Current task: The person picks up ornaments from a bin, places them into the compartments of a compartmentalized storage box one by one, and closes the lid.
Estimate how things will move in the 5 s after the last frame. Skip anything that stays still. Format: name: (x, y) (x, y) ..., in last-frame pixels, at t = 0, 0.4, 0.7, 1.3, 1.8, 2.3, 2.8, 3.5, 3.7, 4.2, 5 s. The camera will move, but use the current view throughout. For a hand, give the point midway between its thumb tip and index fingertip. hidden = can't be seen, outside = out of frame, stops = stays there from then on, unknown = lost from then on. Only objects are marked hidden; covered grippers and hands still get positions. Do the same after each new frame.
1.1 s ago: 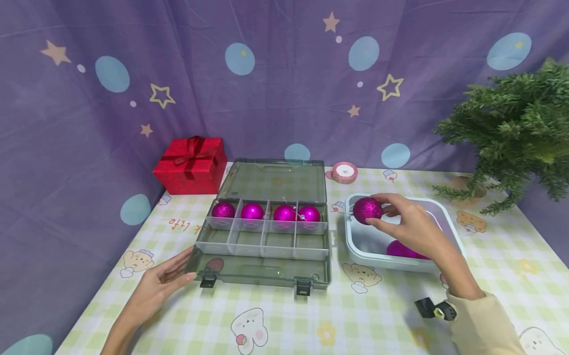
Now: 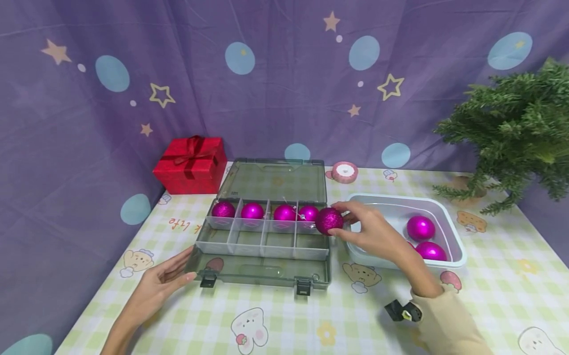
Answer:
glittery magenta ball ornament: (329, 221) (324, 224) (312, 238) stops
smooth magenta ball ornament: (421, 229) (421, 229) (421, 229) (421, 229) (421, 229) (421, 229) (418, 227) (418, 225) (413, 224) (397, 223) (386, 219)
right hand: (324, 220) (318, 223) (316, 224) (336, 220) (365, 218) (393, 219) (408, 220) (406, 221) (404, 221) (389, 222) (378, 217)

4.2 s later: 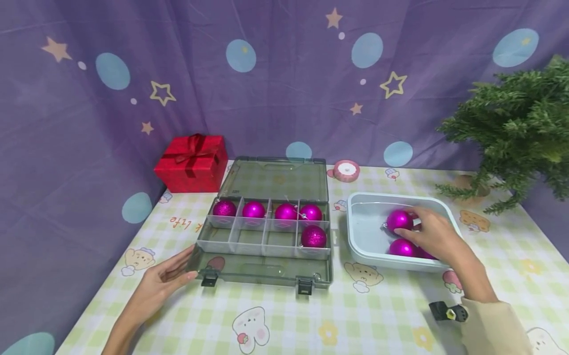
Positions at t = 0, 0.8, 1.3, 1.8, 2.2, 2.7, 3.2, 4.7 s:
smooth magenta ball ornament: (399, 223) (388, 218) (372, 211) (349, 211) (330, 211) (306, 215) (291, 221) (278, 236)
right hand: (391, 221) (380, 216) (367, 209) (344, 209) (325, 209) (299, 215) (283, 220) (335, 219)

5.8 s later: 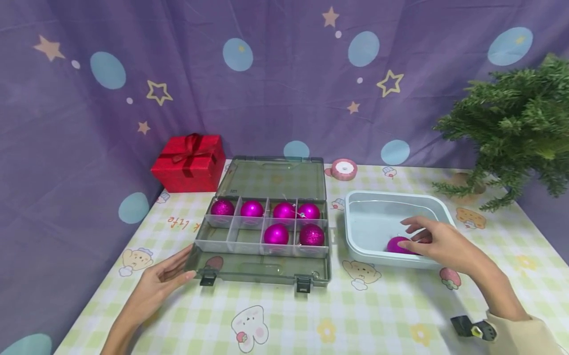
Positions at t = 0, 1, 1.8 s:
smooth magenta ball ornament: (399, 247) (393, 243) (376, 220)
right hand: (393, 233) (387, 241) (374, 216)

